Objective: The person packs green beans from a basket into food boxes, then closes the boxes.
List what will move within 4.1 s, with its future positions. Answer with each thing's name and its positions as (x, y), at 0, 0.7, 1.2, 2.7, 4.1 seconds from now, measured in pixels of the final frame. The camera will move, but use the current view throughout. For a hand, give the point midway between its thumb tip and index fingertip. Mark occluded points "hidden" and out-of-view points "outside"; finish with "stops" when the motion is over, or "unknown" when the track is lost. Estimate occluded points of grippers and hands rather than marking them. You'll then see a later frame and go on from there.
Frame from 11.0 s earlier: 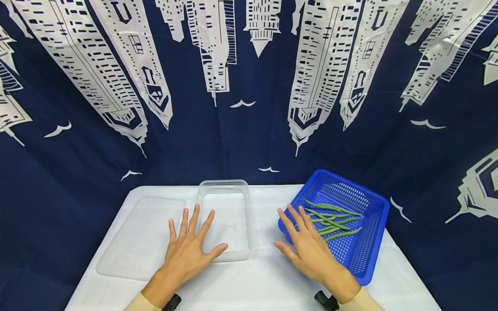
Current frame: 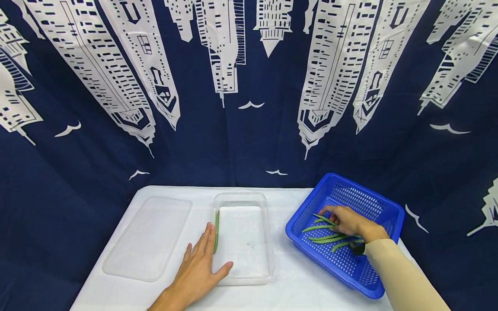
green bean: (335, 225) (335, 224) (334, 220) (302, 205) (241, 216)
right hand: (332, 223) (334, 218) (335, 215) (303, 207) (241, 216)

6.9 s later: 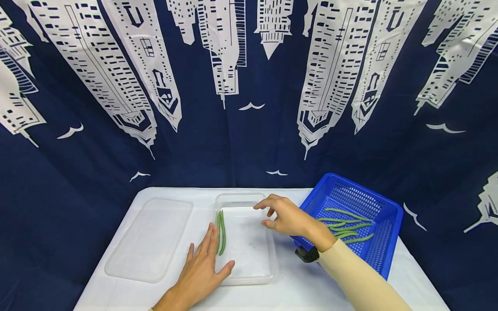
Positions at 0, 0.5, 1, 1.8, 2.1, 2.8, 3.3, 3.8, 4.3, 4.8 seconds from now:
green bean: (338, 221) (338, 221) (338, 221) (338, 221) (336, 219) (335, 218) (337, 214) (332, 207) (316, 207) (287, 213)
right hand: (264, 216) (292, 214) (316, 216) (330, 219) (332, 218) (334, 217) (335, 211) (330, 204) (312, 199) (283, 204)

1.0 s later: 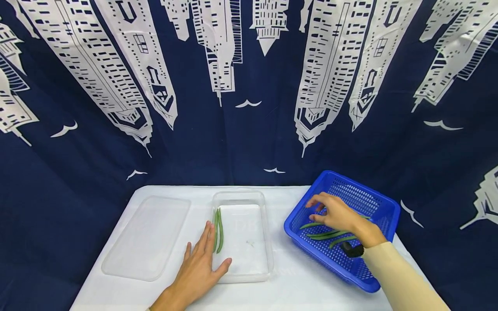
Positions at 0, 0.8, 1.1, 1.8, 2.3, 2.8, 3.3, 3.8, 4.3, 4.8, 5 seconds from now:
green bean: (335, 219) (335, 219) (333, 217) (332, 216) (334, 212) (329, 205) (313, 206) (284, 211) (254, 217) (236, 222) (231, 226)
right hand: (313, 214) (327, 217) (329, 216) (331, 215) (333, 209) (327, 202) (310, 197) (280, 203) (252, 210) (234, 218) (232, 220)

